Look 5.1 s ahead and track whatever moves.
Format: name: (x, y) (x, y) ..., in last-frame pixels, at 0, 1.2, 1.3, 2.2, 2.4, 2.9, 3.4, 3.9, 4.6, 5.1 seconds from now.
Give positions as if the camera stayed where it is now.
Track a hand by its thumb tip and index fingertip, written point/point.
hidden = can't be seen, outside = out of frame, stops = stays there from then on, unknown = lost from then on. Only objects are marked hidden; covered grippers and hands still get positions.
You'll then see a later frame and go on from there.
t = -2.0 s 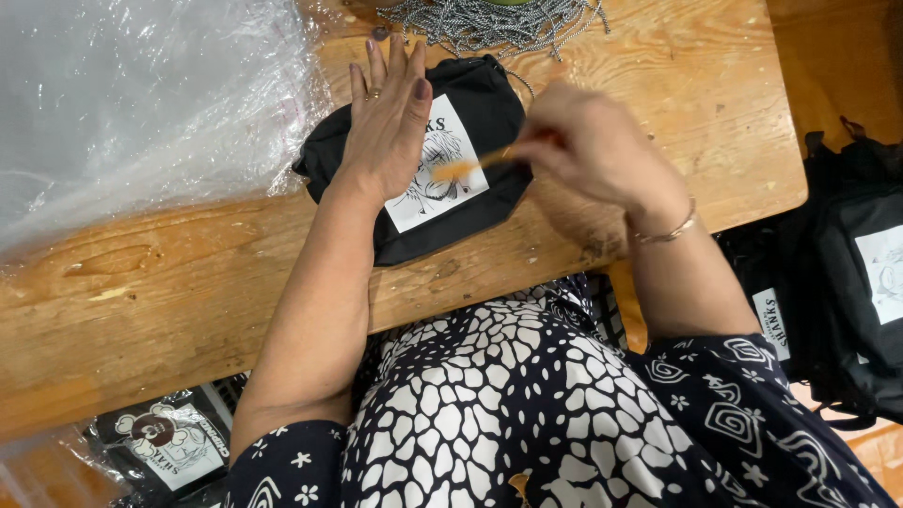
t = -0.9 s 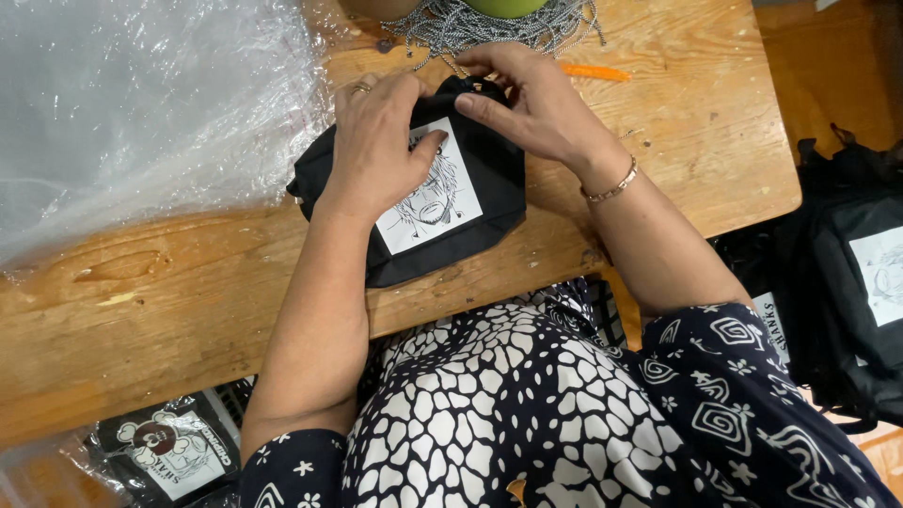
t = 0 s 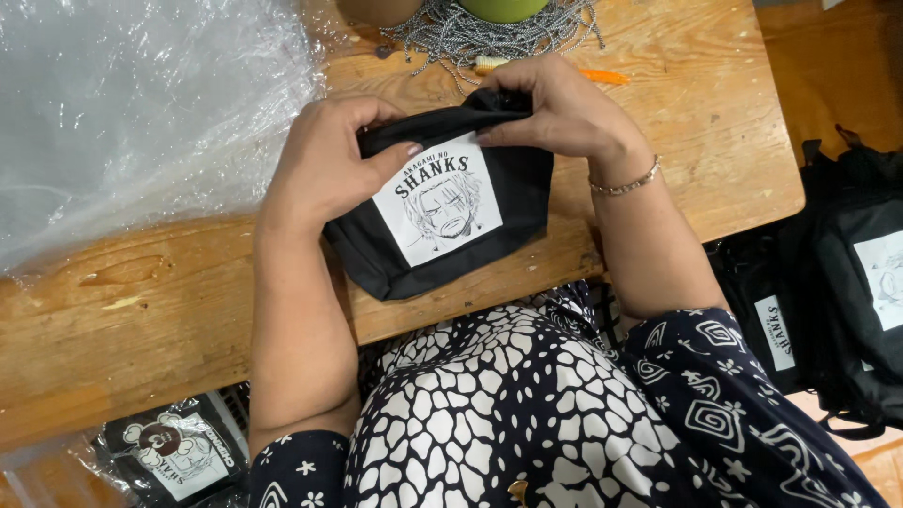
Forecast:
black pouch with white Shanks print: (440, 198) (439, 134) (436, 136) (419, 139) stops
orange toothbrush: (556, 72) (555, 71) (555, 69) (480, 124) (502, 98) (510, 84) (493, 106) (448, 145) (444, 105) (440, 119)
left hand: (414, 148)/(409, 131) (422, 105)/(394, 96) (423, 119)/(396, 85) (465, 155)/(368, 76) (463, 138)/(376, 77) (452, 148)/(370, 72) (457, 154)/(355, 64) (443, 156)/(355, 68) (453, 154)/(353, 62) (452, 154)/(355, 61)
right hand: (474, 143)/(482, 121) (560, 75)/(554, 56) (561, 74)/(563, 64) (489, 128)/(483, 115) (509, 104)/(511, 96) (518, 102)/(522, 83) (496, 111)/(494, 106) (458, 154)/(457, 155) (458, 119)/(458, 109) (443, 125)/(446, 119)

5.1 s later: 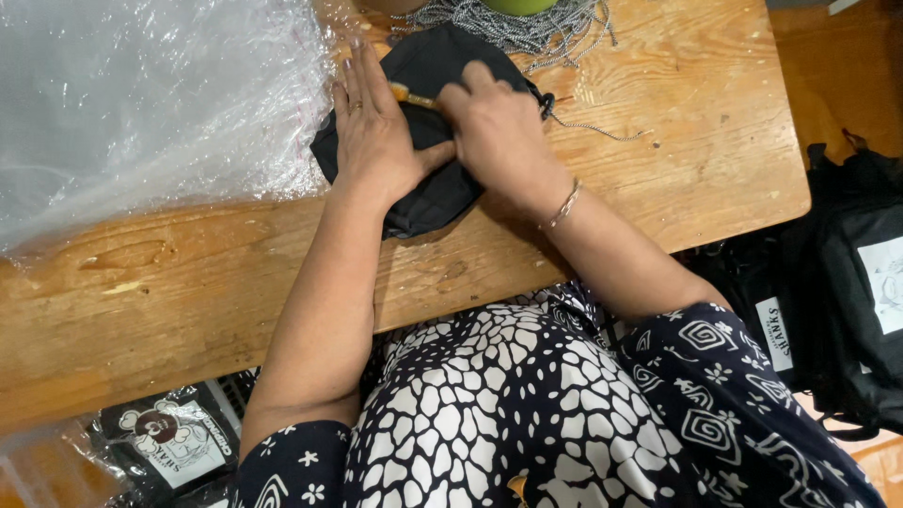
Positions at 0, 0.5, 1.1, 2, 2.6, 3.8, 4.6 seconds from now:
orange toothbrush: (449, 110) (507, 67) (486, 191) (477, 190) (571, 93) (487, 80) hidden
left hand: (460, 147)/(365, 49) (464, 140)/(412, 60) (444, 105)/(419, 66) (434, 110)/(421, 65) (430, 113)/(421, 68) (426, 85)/(359, 30) (441, 125)/(374, 15)
right hand: (452, 117)/(455, 111) (516, 68)/(520, 73) (494, 200)/(484, 183) (482, 191)/(480, 184) (580, 95)/(581, 87) (507, 88)/(502, 88) (411, 121)/(419, 116)

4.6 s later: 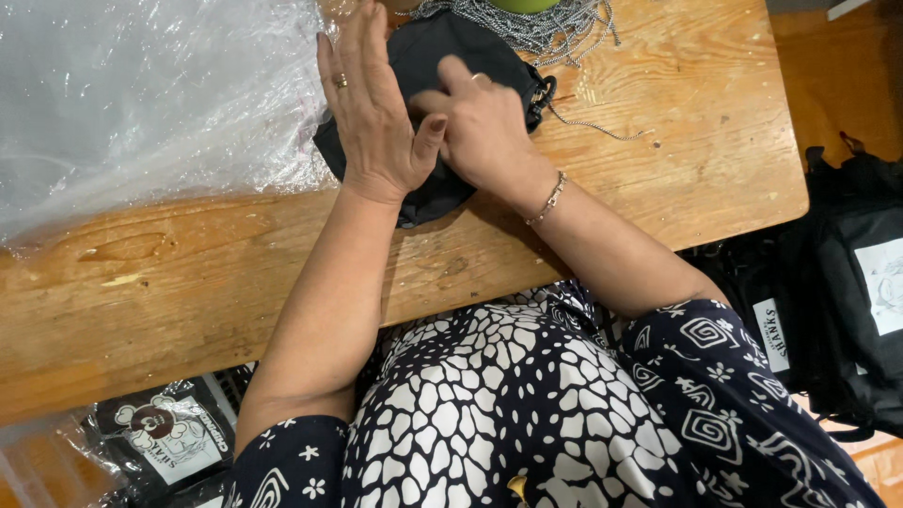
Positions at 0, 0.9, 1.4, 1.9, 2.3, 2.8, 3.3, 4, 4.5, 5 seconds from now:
orange toothbrush: hidden (514, 116) (496, 177) (517, 155) (498, 81) (582, 118) (515, 64) (539, 59) (524, 33) (526, 73)
left hand: (445, 121)/(379, 11) (438, 97)/(404, 28) (458, 102)/(442, 64) (452, 103)/(449, 67) (472, 124)/(416, 47) (479, 128)/(430, 61) (485, 142)/(428, 61) stops
right hand: (414, 117)/(422, 113) (523, 121)/(514, 113) (494, 185)/(496, 176) (519, 160)/(520, 152) (493, 77)/(498, 72) (589, 121)/(592, 115) (513, 61)/(531, 67) (538, 62)/(542, 52) (522, 31)/(526, 25) (524, 69)/(526, 62)

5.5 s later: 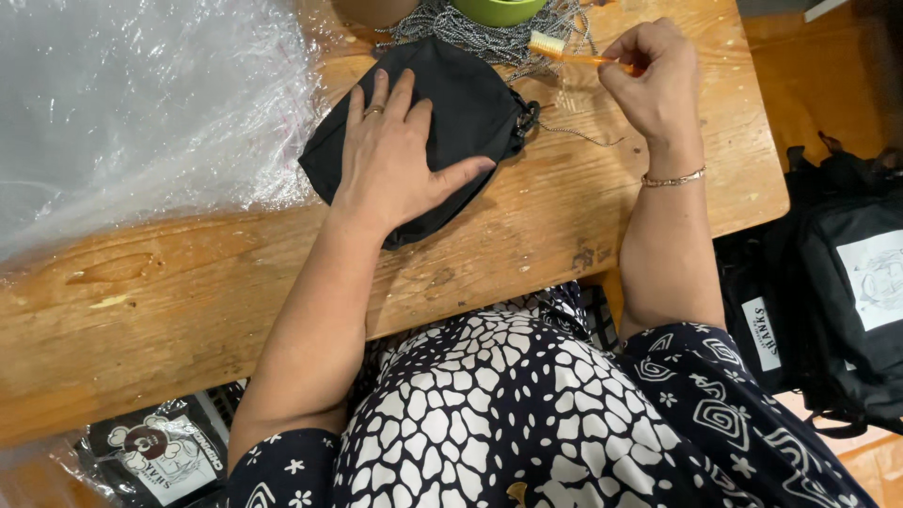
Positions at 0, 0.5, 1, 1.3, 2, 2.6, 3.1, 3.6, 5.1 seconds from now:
black pouch with white Shanks print: (418, 141) (412, 134) (432, 155) (445, 96) (419, 166) (422, 173) (424, 183) stops
orange toothbrush: (600, 61) (577, 68) (583, 62) stops
left hand: (488, 163)/(427, 103) (462, 167)/(443, 158) (400, 137)/(397, 137) (379, 138)/(372, 110) (339, 135)/(353, 134) (372, 119)/(361, 115) (456, 125)/(424, 82) (429, 99)/(416, 74) (356, 22)/(367, 28)
right hand: (610, 70)/(610, 60) (560, 73)/(571, 49) (493, 140)/(515, 7) (519, 85)/(530, 76) (499, 119)/(553, 147) (415, 184)/(415, 110) (429, 181)/(419, 107) (449, 23)/(448, 21) outside

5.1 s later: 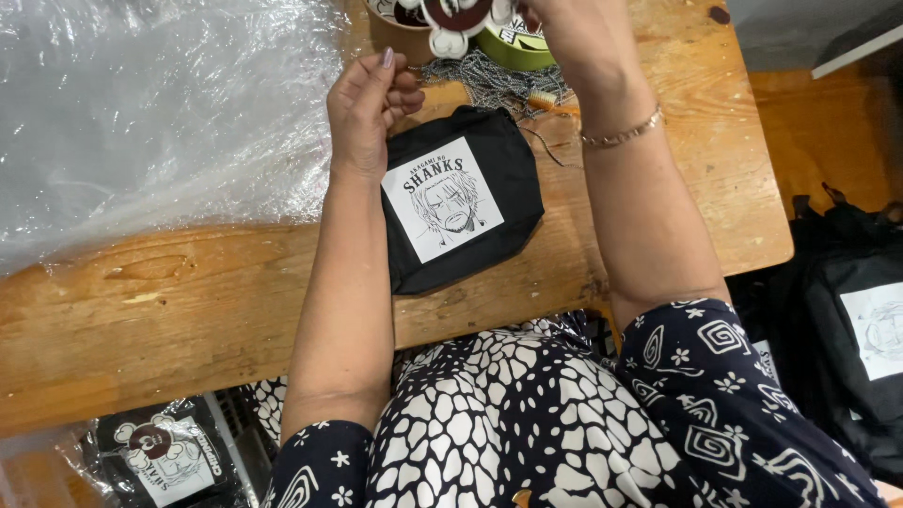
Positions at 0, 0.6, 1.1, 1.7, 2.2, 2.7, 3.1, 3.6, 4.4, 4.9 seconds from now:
brown skull-and-crossbones tag: (459, 10) (444, 132) (443, 169) (440, 162) (445, 190) (445, 169) (450, 161) (449, 159) (461, 156) (460, 158)
short metal ball chain: hidden hidden hidden hidden hidden (490, 96) (574, 74) (530, 111) (450, 128) (450, 130)
left hand: (394, 59)/(403, 64) (454, 110)/(444, 96) (453, 147)/(448, 142) (445, 128)/(443, 128) (453, 165)/(450, 164) (446, 143)/(441, 140) (447, 136)/(440, 133) (446, 133)/(439, 132) (443, 140)/(455, 125) (449, 145)/(446, 110)
right hand: (512, 11)/(512, 7) (459, 122)/(461, 91) (489, 127)/(474, 111) (501, 89)/(499, 89) (482, 113)/(473, 108) (501, 72)/(502, 80) (584, 57)/(588, 48) (522, 84)/(521, 76) (462, 129)/(454, 123) (453, 132)/(462, 137)

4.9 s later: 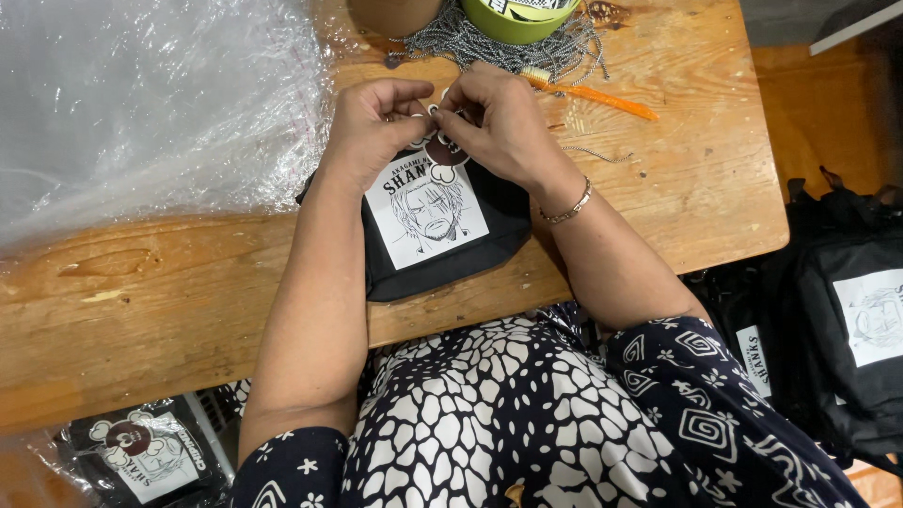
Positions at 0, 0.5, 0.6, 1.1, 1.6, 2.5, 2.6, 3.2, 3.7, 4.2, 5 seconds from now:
brown skull-and-crossbones tag: (447, 143) (457, 144) (460, 144) (464, 135) (467, 136) (468, 137) (467, 140) (457, 145) (451, 144) (444, 165) (452, 165)
short metal ball chain: (436, 111) (444, 113) (447, 110) (465, 103) (465, 101) (469, 93) (460, 105) (502, 141) (496, 140) (436, 132) (448, 122)
left hand: (435, 127)/(432, 89) (438, 128)/(444, 99) (437, 132)/(449, 94) (441, 120)/(440, 73) (449, 121)/(451, 73) (451, 118)/(452, 75) (454, 120)/(451, 77) (447, 114)/(452, 116) (445, 105)/(442, 116) (418, 91)/(414, 100) (424, 92)/(421, 100)
right hand: (440, 113)/(450, 119) (458, 112)/(465, 118) (455, 113)/(469, 119) (477, 104)/(491, 107) (474, 107)/(483, 109) (456, 105)/(464, 82) (454, 107)/(463, 100) (450, 110)/(457, 105) (447, 110)/(451, 102) (439, 147)/(443, 129) (458, 98)/(447, 89)

